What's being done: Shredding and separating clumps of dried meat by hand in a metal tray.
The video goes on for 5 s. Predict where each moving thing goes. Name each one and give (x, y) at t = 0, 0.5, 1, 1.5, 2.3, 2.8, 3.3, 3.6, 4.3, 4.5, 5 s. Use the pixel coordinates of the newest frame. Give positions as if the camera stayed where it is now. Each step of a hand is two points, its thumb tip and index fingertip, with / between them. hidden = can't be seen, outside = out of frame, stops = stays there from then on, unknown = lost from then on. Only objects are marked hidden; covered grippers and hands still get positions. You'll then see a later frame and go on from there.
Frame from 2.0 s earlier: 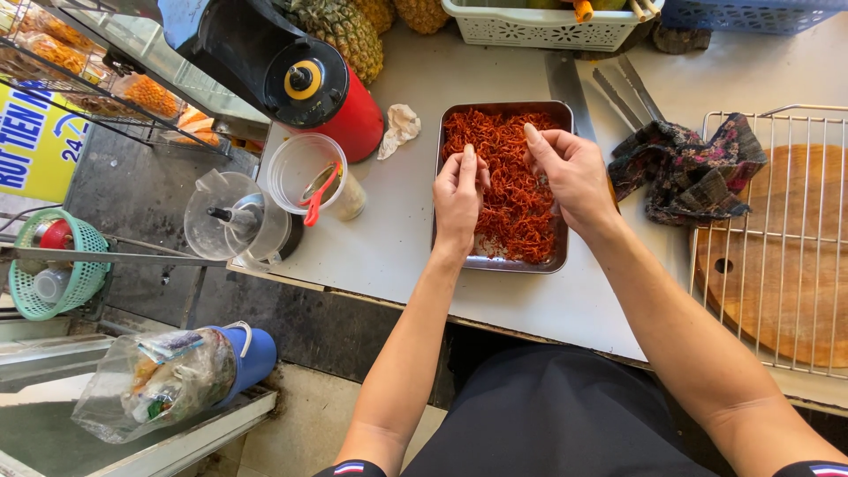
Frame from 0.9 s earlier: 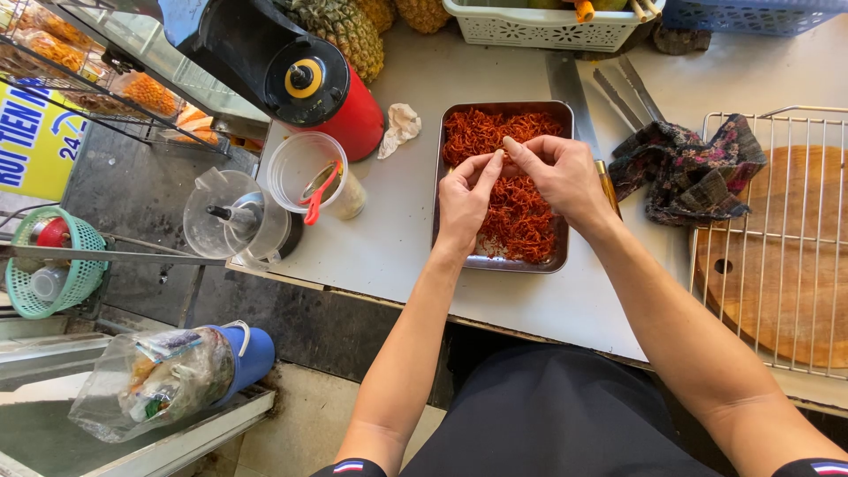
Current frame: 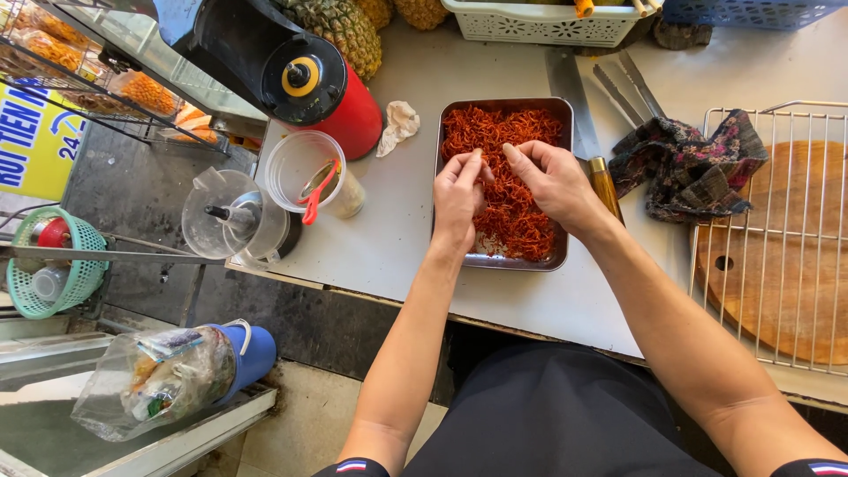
small piece of red dried meat: (482, 155) (490, 154) (497, 152) (504, 152) (512, 148) (518, 142) (511, 150) (510, 147) (513, 151) (505, 152) (514, 153)
left hand: (476, 154)/(483, 162) (455, 149)/(483, 145) (481, 156)/(497, 140) (491, 164)/(499, 152) (495, 157)/(498, 152) (505, 158)/(516, 146) (503, 157)/(505, 159) (499, 157)/(507, 156) (506, 165)/(510, 158) stops
right hand: (509, 154)/(508, 166) (513, 162)/(514, 152) (503, 165)/(502, 158) (512, 154)/(508, 150) (523, 145)/(515, 148) (526, 139)/(518, 140) (515, 155)/(518, 151) (520, 151)/(520, 150) (518, 145)/(520, 144) (514, 150)/(517, 147) (521, 147)/(528, 146)

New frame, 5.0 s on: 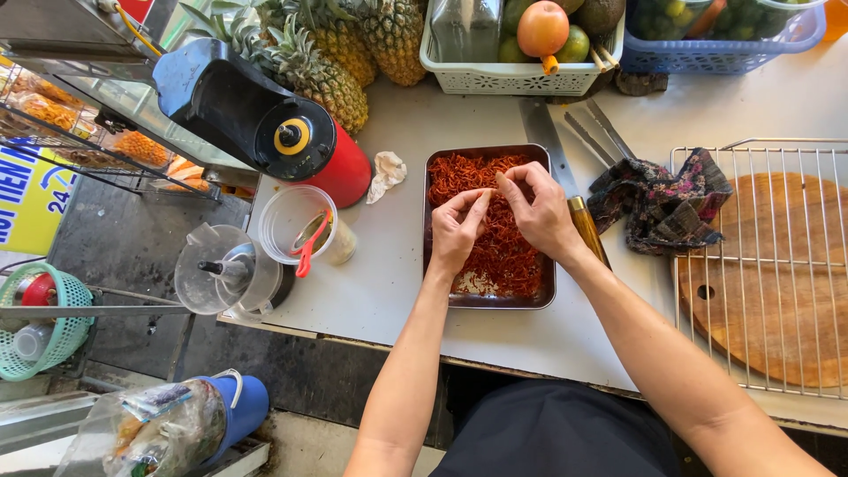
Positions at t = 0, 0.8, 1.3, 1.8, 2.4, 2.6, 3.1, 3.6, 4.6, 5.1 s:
small piece of red dried meat: hidden (479, 247) (483, 200) (488, 181) (494, 187) (494, 192) (491, 190) (493, 185) (485, 185) (486, 183)
left hand: (487, 199)/(493, 191) (444, 181)/(452, 177) (478, 189)/(475, 167) (478, 192)/(493, 185) (490, 200)/(501, 196) (483, 198)/(495, 190) (491, 203)/(496, 191) (489, 198)/(492, 184) (481, 195)/(485, 185) (476, 194)/(482, 181)
right hand: (500, 181)/(506, 180) (483, 250)/(484, 242) (492, 207)/(493, 197) (500, 184)/(494, 194) (499, 184)/(499, 186) (511, 170)/(508, 176) (496, 187)/(501, 184) (497, 183)/(501, 183) (494, 182)/(493, 190) (499, 181)/(496, 173)

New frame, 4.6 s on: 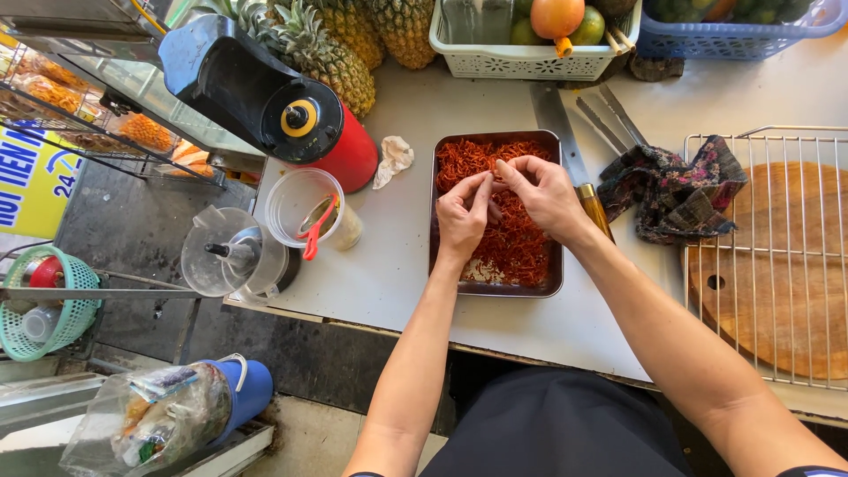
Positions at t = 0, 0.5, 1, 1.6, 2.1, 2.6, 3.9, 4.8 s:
right hand: (503, 168)/(502, 176) (509, 167)/(506, 159) (500, 170)/(502, 174) (502, 169)/(500, 176) (505, 168)/(504, 174) (504, 169)/(505, 165) (507, 161)/(502, 167) (503, 164)/(500, 173)

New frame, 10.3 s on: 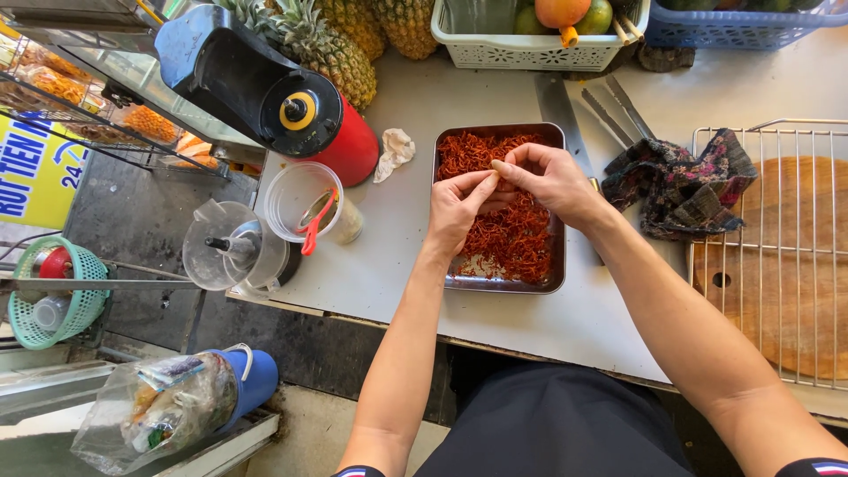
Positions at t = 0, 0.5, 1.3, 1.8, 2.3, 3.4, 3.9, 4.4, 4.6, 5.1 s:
small piece of red dried meat: (496, 170) (501, 160) (469, 158) (491, 158) (493, 161) (495, 159) (487, 151) (482, 154) (493, 150) (494, 158)
left hand: (492, 177)/(503, 171) (494, 171)/(506, 167) (462, 158)/(471, 154) (487, 166)/(495, 156) (494, 171)/(496, 160) (492, 167)/(498, 163) (472, 153)/(480, 149) (473, 156)/(479, 148) (488, 162)/(491, 149) (492, 170)/(491, 155)
right hand: (501, 166)/(501, 173) (505, 158)/(504, 163) (523, 145)/(521, 151) (502, 159)/(502, 157) (499, 159)/(501, 158) (499, 156)/(500, 161) (506, 156)/(501, 162) (507, 158)/(506, 158) (504, 149)/(501, 157) (498, 152)/(499, 156)

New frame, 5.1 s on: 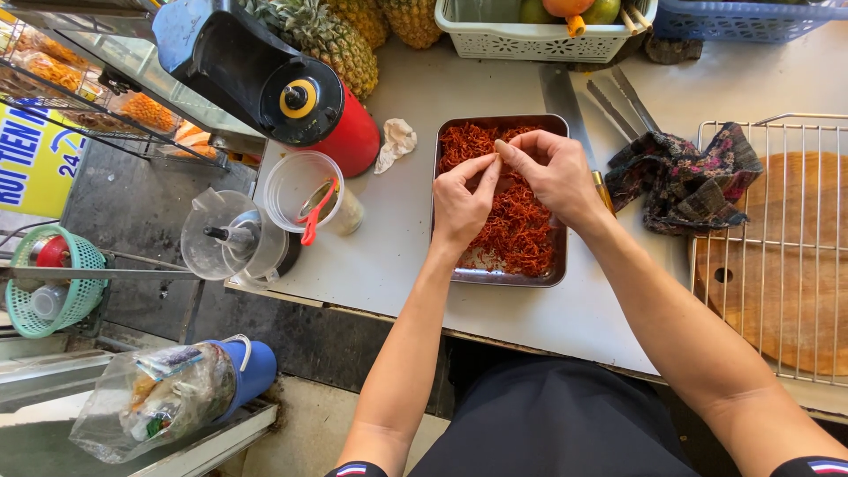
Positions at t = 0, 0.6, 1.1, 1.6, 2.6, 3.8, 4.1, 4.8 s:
small piece of red dried meat: (498, 152) (481, 157) (472, 149) (504, 147) (499, 159) stops
left hand: (497, 164)/(495, 150) (476, 157)/(483, 154) (464, 150)/(473, 147) (502, 161)/(500, 146) (499, 169)/(498, 156) stops

